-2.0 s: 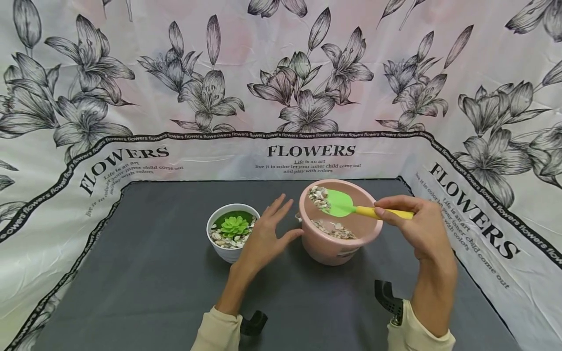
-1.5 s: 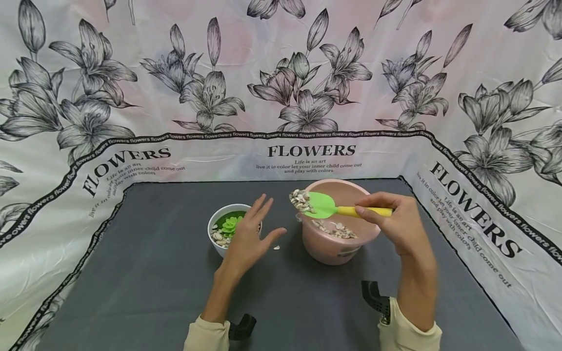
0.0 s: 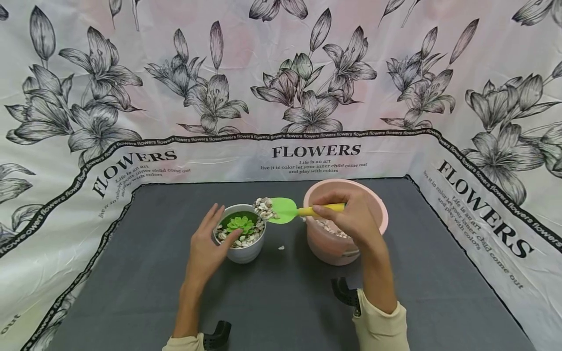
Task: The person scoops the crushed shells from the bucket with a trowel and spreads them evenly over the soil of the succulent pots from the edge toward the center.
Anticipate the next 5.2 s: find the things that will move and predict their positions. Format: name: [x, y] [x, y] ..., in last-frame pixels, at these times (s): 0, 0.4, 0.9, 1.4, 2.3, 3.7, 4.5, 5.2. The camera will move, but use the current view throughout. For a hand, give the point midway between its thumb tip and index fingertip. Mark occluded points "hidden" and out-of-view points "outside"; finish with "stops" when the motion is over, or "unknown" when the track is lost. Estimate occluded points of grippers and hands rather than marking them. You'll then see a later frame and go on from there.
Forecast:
green trowel with yellow handle: [299, 212] [286, 212] [265, 218] [249, 220] [243, 219] [250, 211] [304, 208] [345, 207]
left hand: [237, 218] [231, 224] [235, 232] [237, 238] [237, 237] [236, 245] [242, 228] [290, 221]
right hand: [317, 206] [303, 207] [281, 209] [259, 214] [251, 217] [264, 214] [321, 209] [365, 211]

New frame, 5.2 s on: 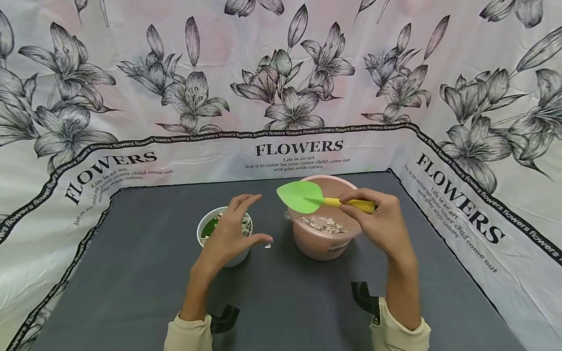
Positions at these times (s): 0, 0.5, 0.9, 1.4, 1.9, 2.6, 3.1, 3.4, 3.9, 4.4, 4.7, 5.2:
green trowel with yellow handle: [324, 201] [346, 207] [339, 211] [331, 215] [326, 212] [333, 214] [349, 208] [348, 208] [341, 205] [321, 205] [310, 206] [294, 208]
left hand: [271, 218] [298, 210] [309, 210] [308, 212] [309, 213] [308, 213] [307, 211] [306, 211] [295, 209] [279, 209] [265, 209] [240, 213]
right hand: [344, 204] [357, 208] [345, 214] [340, 213] [341, 211] [352, 209] [370, 207] [370, 205] [364, 203] [345, 202] [334, 202] [317, 202]

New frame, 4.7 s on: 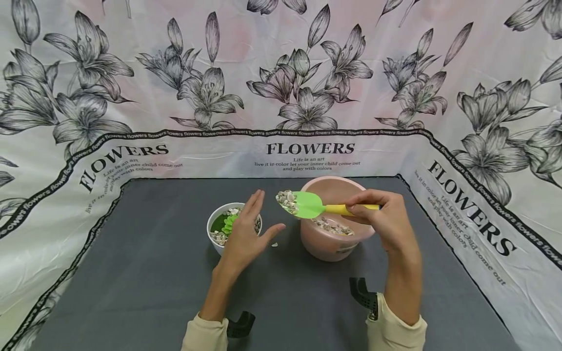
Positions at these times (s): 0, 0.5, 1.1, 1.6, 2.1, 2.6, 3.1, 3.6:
green trowel with yellow handle: [325, 208] [308, 209] [283, 211] [260, 216] [242, 220] [236, 215] [244, 207] [340, 191]
left hand: [278, 208] [252, 211] [230, 215] [225, 226] [227, 227] [230, 233] [230, 236] [232, 237]
right hand: [349, 205] [331, 205] [305, 205] [277, 209] [253, 217] [250, 216] [260, 210] [347, 191]

